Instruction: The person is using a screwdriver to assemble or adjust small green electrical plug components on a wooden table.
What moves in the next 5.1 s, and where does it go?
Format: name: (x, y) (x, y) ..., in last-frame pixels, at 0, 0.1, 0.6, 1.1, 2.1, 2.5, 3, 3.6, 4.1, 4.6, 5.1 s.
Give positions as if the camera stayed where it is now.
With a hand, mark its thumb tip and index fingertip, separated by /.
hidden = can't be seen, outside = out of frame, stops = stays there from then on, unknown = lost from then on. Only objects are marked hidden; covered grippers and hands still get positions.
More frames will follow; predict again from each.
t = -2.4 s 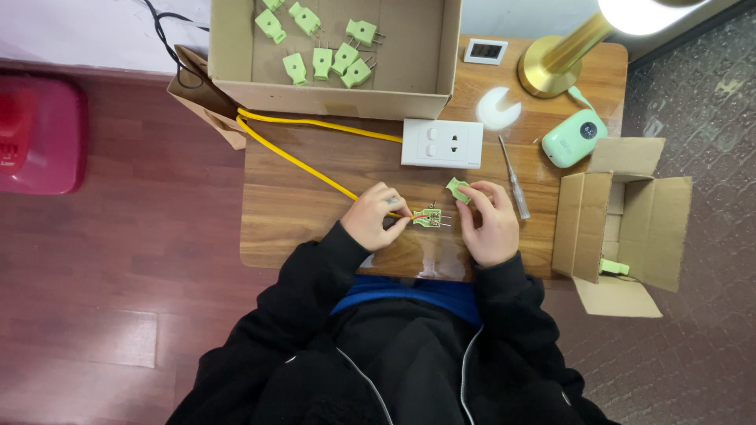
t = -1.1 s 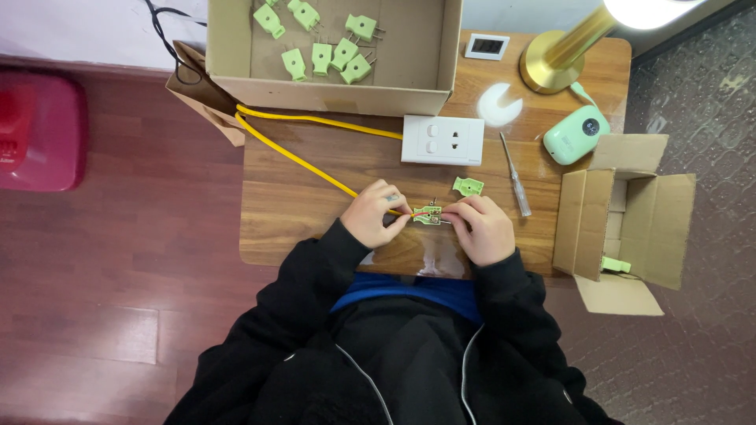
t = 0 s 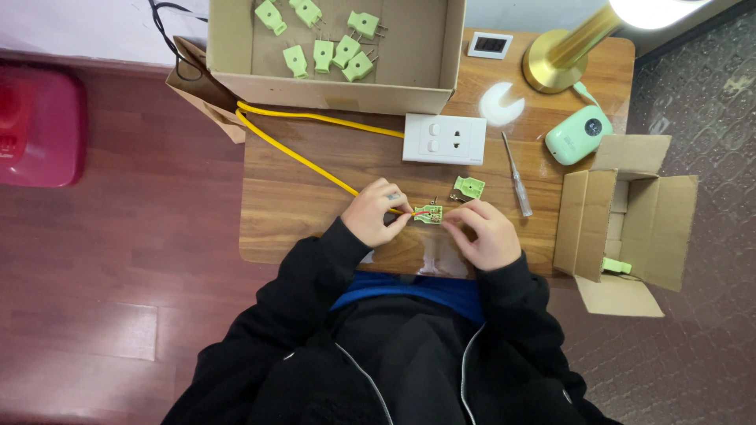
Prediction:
metal plug prong: (443, 221) (442, 221) (446, 211) (450, 205) hidden hidden hidden (449, 204) (451, 206) (443, 218) (444, 218)
left hand: (409, 217)/(404, 214) (409, 217)/(403, 214) (409, 218)/(404, 215) (409, 218)/(403, 214) (409, 192)/(412, 190) (429, 178)/(437, 175) (420, 179)/(425, 175) (426, 225)/(426, 205) stops
right hand: (446, 221)/(447, 218) (445, 224)/(446, 219) (451, 215)/(453, 214) (460, 210)/(458, 208) (440, 223)/(442, 208) (441, 224)/(442, 208) (439, 224)/(440, 206) (454, 213)/(456, 207) (456, 209)/(458, 209) (445, 219)/(447, 216) (464, 203)/(462, 202)

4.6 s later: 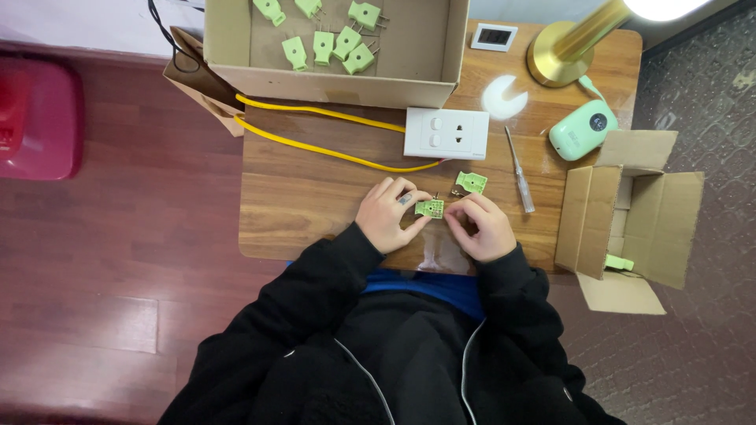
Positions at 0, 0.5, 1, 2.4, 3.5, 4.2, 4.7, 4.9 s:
green plug cover shell: (471, 182) (471, 182) (471, 182) (470, 182) (467, 187) (455, 198) (433, 209) (431, 209)
metal plug prong: (456, 192) (458, 193) (456, 195) (447, 206) (445, 206) hidden hidden hidden
right hand: (446, 216)/(448, 212) (465, 199)/(464, 198) (464, 199)/(465, 200) (473, 189)/(475, 177) (466, 196)/(475, 180) (454, 210)/(461, 188) (436, 220)/(435, 199) (434, 220)/(433, 200)

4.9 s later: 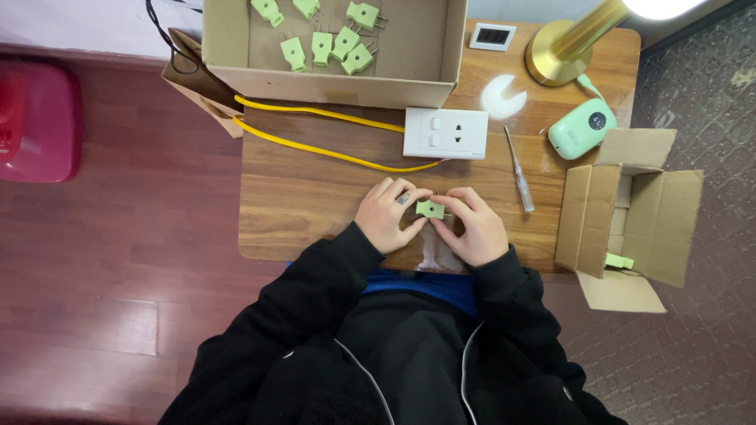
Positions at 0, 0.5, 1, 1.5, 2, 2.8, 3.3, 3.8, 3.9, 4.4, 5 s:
green plug base shell: (430, 211) (432, 214) (434, 214) (432, 215) (430, 212) (432, 211) (435, 210) (433, 211) (432, 211) (429, 200) (428, 176)
green plug cover shell: (430, 209) (432, 211) (434, 214) (431, 215) (429, 212) (432, 210) (435, 210) (433, 211) (432, 210) (428, 198) (428, 176)
metal plug prong: hidden hidden hidden (450, 211) (449, 207) (448, 207) hidden hidden hidden (445, 191) (443, 162)
metal plug prong: hidden hidden hidden (450, 219) (449, 216) (448, 216) hidden hidden hidden (446, 196) (434, 159)
left hand: (424, 221)/(428, 196) (426, 217)/(428, 205) (429, 225)/(431, 215) (418, 196)/(418, 206) (414, 195)/(409, 193) (426, 210)/(418, 206) (432, 219)/(426, 214) (427, 223)/(427, 212) (421, 223)/(425, 212) (414, 209)/(427, 191) (415, 180)/(424, 173)
right hand: (434, 219)/(432, 200) (437, 219)/(437, 205) (438, 224)/(442, 212) (440, 223)/(442, 204) (439, 219)/(440, 203) (438, 218)/(441, 201) (438, 218)/(441, 201) (438, 218)/(441, 201) (439, 218)/(441, 201) (462, 202)/(458, 192) (444, 194)/(443, 199)

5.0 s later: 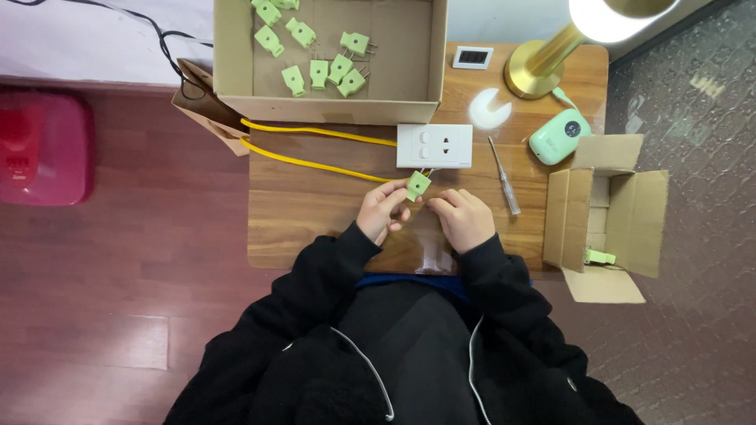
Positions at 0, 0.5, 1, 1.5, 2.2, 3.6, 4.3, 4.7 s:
clear-handled screwdriver: (503, 177) (503, 177) (503, 177) (503, 177) (504, 179) (458, 207) stops
right hand: (434, 201)/(434, 205) (436, 197)/(436, 202) (429, 185)/(430, 191) (423, 186)/(425, 190) (506, 196)/(518, 194) (467, 214)/(465, 208) (461, 208)/(461, 204) (461, 214)/(460, 200)

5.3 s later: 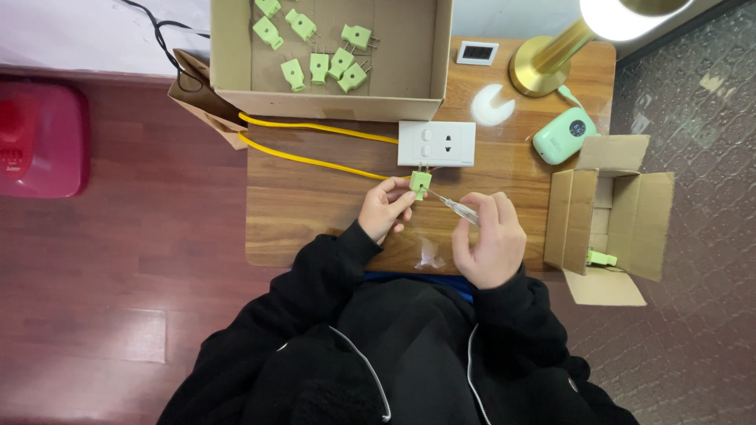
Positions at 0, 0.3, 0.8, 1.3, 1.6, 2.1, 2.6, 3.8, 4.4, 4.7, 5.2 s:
right hand: (462, 218)/(463, 202) (467, 210)/(459, 199) (465, 216)/(468, 209) (463, 203)/(475, 219) (465, 214)/(470, 200) (460, 206)/(471, 218) (464, 214)/(471, 208) (458, 206)/(466, 218) (459, 214)/(464, 210) (460, 211)/(468, 213) (461, 206)/(472, 214)

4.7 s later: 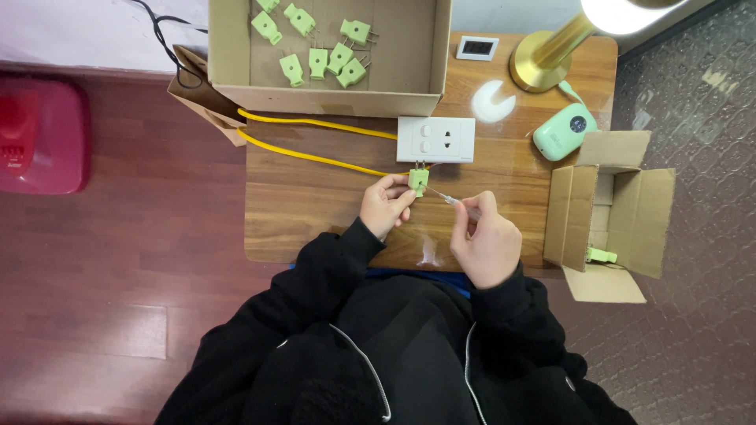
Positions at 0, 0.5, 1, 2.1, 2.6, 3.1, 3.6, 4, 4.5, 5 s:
green plug base shell: (418, 182) (418, 182) (414, 180) (409, 185) (471, 164) (518, 179) (573, 197) (624, 214) stops
green plug cover shell: (418, 182) (418, 182) (414, 178) (409, 185) (471, 164) (518, 179) (573, 197) (624, 214) stops
clear-handled screwdriver: (454, 202) (453, 203) (495, 193) (469, 167) (389, 118) stops
small dark screw: (421, 183) (420, 182) (418, 177) (411, 184) (466, 162) hidden hidden hidden hidden hidden
left hand: (415, 191)/(413, 179) (415, 190)/(413, 178) (413, 187)/(412, 176) (408, 194)/(406, 177) (461, 153)/(459, 142) (530, 132)/(526, 123) (524, 146)/(524, 130) (534, 131)/(524, 119) (345, 7)/(351, 6) (289, 6)/(292, 9)
right hand: (459, 207)/(467, 209) (460, 203)/(471, 210) (512, 196)/(522, 196) (481, 177)/(486, 173) (429, 145)/(430, 142) (402, 125)/(402, 122) (387, 125)/(386, 122) (421, 129)/(421, 125) (492, 158)/(487, 154) (502, 192)/(502, 186)

